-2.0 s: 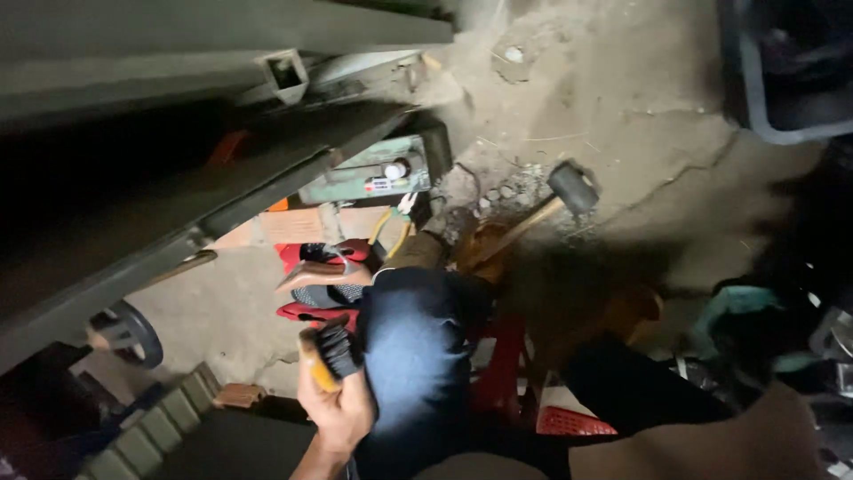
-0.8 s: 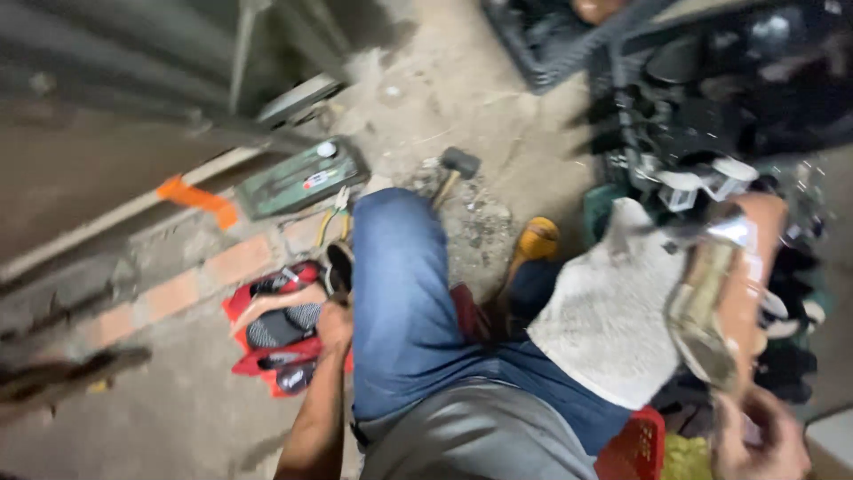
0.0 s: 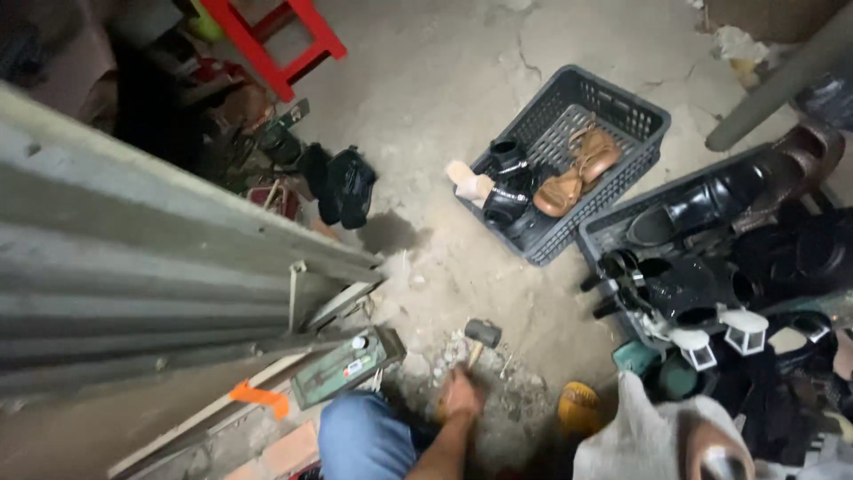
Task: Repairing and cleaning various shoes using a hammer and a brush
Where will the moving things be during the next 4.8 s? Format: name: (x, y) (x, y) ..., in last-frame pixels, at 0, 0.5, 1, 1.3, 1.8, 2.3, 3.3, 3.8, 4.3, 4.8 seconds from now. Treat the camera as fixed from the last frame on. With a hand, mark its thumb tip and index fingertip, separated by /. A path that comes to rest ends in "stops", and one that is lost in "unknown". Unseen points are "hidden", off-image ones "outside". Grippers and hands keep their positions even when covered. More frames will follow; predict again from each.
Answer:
rubber mallet with wooden handle: (477, 347) (480, 348) (511, 324) (559, 404) (603, 450) (567, 424) outside outside outside outside
beige patent high-heeled shoe: hidden hidden hidden (682, 479) outside (672, 472) (684, 455) (681, 464) (674, 442) (686, 450)
left hand: (479, 386)/(464, 370) (471, 380)/(462, 362) (519, 372)/(517, 377) (553, 439)/(554, 459) (598, 469)/(589, 477) (577, 463)/(582, 473) outside outside outside outside

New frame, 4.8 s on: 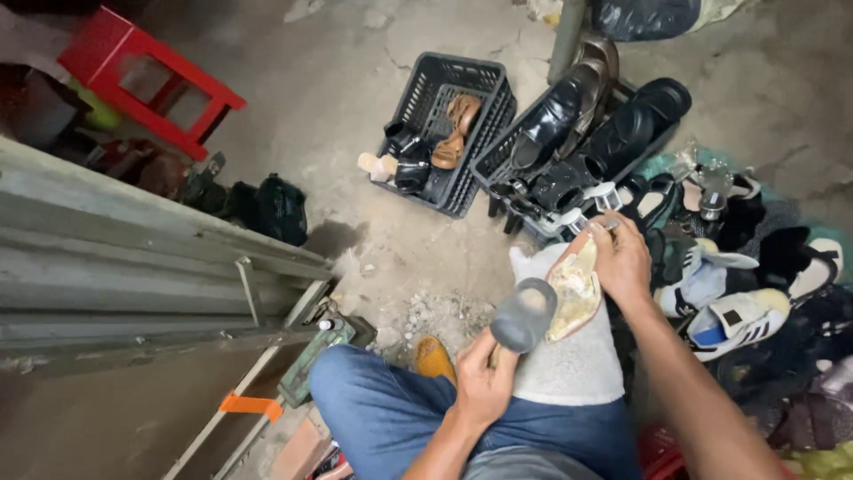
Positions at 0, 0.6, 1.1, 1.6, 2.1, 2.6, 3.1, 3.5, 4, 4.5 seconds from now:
rubber mallet with wooden handle: (516, 327) (518, 338) (515, 319) (486, 301) (521, 309) (532, 302) (538, 311) (527, 320) (540, 315) (540, 323)
beige patent high-heeled shoe: (577, 280) (595, 291) (601, 319) (590, 318) (565, 288) (568, 278) stops
left hand: (517, 339)/(507, 349) (519, 348)/(517, 359) (511, 334)/(512, 315) (488, 321)/(493, 334) (522, 323)/(521, 307) (513, 321)/(514, 328) (526, 330)/(529, 315) (528, 338)/(530, 329) (533, 337)/(534, 320) (538, 342)/(538, 321)
right hand: (598, 229)/(593, 223) (636, 256)/(627, 251) (630, 338)/(635, 301) (610, 351)/(624, 317) (577, 317)/(602, 285) (565, 321)/(595, 275) (563, 330)/(593, 276) (563, 334)/(593, 276) (564, 338)/(599, 284) (565, 338)/(603, 284)

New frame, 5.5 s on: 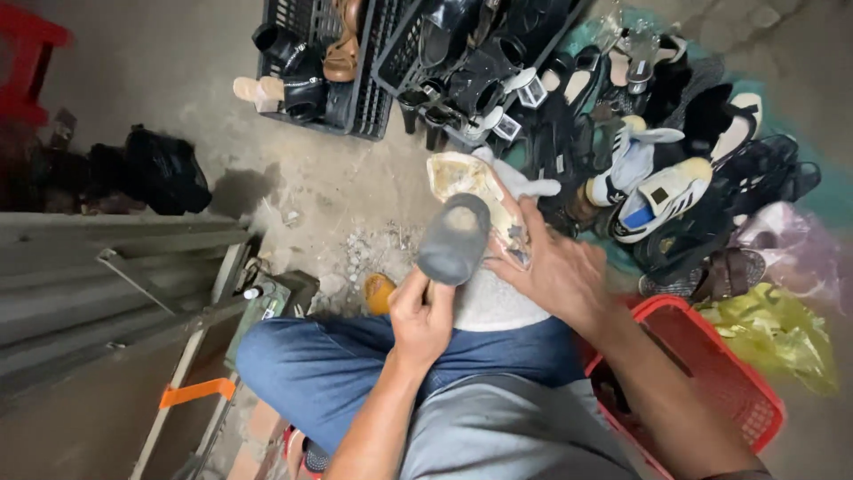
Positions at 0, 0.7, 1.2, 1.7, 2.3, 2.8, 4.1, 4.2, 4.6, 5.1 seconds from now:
rubber mallet with wooden handle: (449, 251) (438, 232) (438, 241) (404, 219) (397, 201) (439, 200) (441, 257) (466, 261) (456, 250) (429, 241)
beige patent high-heeled shoe: (485, 201) (522, 234) (506, 246) (510, 253) (504, 223) (493, 204) (476, 203) (478, 205) (475, 193) (518, 243)
left hand: (454, 269)/(456, 267) (439, 262)/(442, 260) (444, 267)/(440, 246) (406, 251)/(415, 245) (411, 231)/(416, 253) (431, 223)/(426, 201) (449, 286)/(448, 265) (465, 284)/(466, 266) (448, 282)/(447, 260) (416, 262)/(423, 265)
right hand: (492, 263)/(523, 198) (535, 294)/(557, 227) (523, 298)/(546, 232) (531, 301)/(551, 245) (517, 276)/(540, 216) (495, 255)/(523, 194) (494, 262)/(519, 180) (495, 267)/(518, 185) (492, 259)/(516, 181) (536, 292)/(544, 215)

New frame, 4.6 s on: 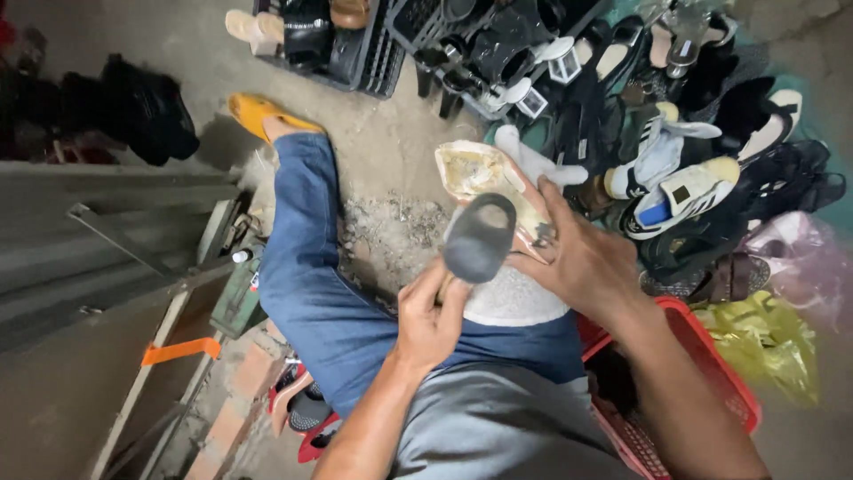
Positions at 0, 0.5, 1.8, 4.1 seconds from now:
rubber mallet with wooden handle: (472, 249) (445, 239) (457, 241) (369, 212)
beige patent high-heeled shoe: (498, 189) (538, 246) (525, 223) (560, 183)
left hand: (460, 282)/(460, 259) (428, 260)/(435, 262) (445, 267)/(455, 257) (342, 329)/(310, 339)
right hand: (511, 264)/(545, 180) (551, 301)/(570, 220) (524, 185)/(535, 120) (644, 150)/(634, 152)

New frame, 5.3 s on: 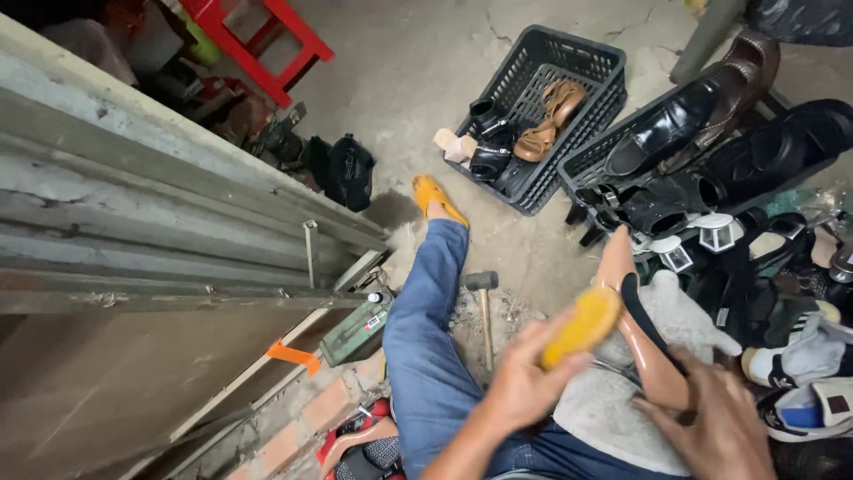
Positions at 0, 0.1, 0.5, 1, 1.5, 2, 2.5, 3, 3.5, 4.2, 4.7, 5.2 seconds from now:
yellow shoe brush with black bristles: (581, 328) (618, 357) (644, 392) (650, 391) (612, 312) (603, 299) (627, 342) (608, 334) (582, 308) (613, 345) (601, 332) (568, 307)
beige patent high-heeled shoe: (640, 327) (639, 313) (647, 317) (644, 316) (651, 348) (658, 357) (690, 377) (692, 366) (695, 372) (661, 389) (663, 389) (654, 390)
left hand: (581, 362)/(567, 311) (614, 398)/(607, 344) (625, 413)/(622, 364) (629, 413)/(629, 365) (606, 361)/(608, 326) (598, 342)/(601, 302) (612, 366)/(620, 322) (596, 364)/(597, 321) (583, 339)/(582, 301) (593, 358)/(594, 316) (593, 354)/(593, 311) (575, 343)/(571, 312)
right hand: (637, 406)/(672, 349) (640, 407)/(672, 358) (647, 404)/(679, 374) (642, 411)/(675, 360) (646, 411)/(670, 369) (661, 435)/(677, 379) (727, 460)/(730, 380) (765, 412)/(710, 381) (746, 411)/(723, 391) (676, 449)/(690, 385) (678, 447)/(712, 403) (679, 457)/(692, 404)

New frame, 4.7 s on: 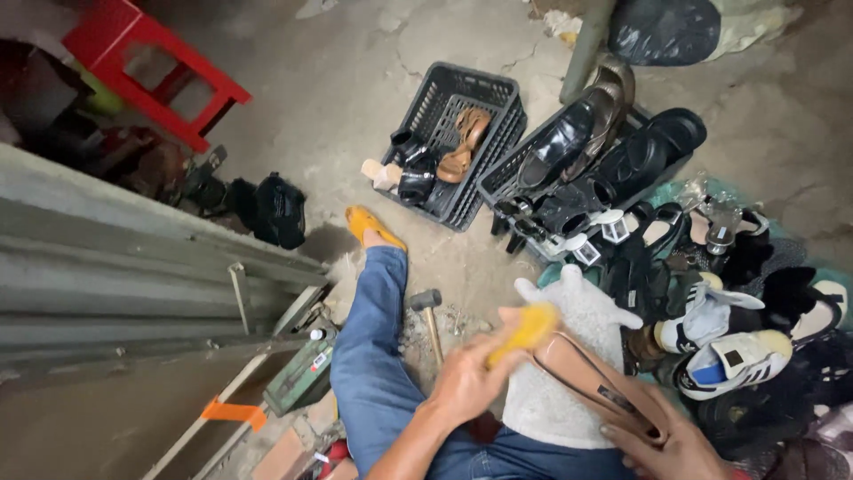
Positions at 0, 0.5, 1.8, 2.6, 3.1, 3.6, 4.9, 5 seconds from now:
yellow shoe brush with black bristles: (525, 333) (495, 315) (561, 343) (531, 324) (571, 368) (570, 399) (532, 301) (550, 324)
beige patent high-heeled shoe: (590, 377) (579, 379) (587, 321) (547, 324) (587, 300) (562, 329) (594, 365) (594, 368)
left hand: (521, 355)/(516, 315) (505, 348)/(499, 319) (562, 396)/(562, 356) (531, 344)/(538, 343) (557, 380)/(561, 347) (568, 425)/(576, 379) (530, 344)/(522, 306) (527, 346)/(525, 312)
right hand: (609, 428)/(632, 382) (606, 436)/(612, 385) (630, 348)/(608, 343) (572, 380)/(578, 355) (613, 346)/(601, 328) (607, 349)/(593, 339) (645, 383)/(629, 400) (642, 384)/(624, 399)

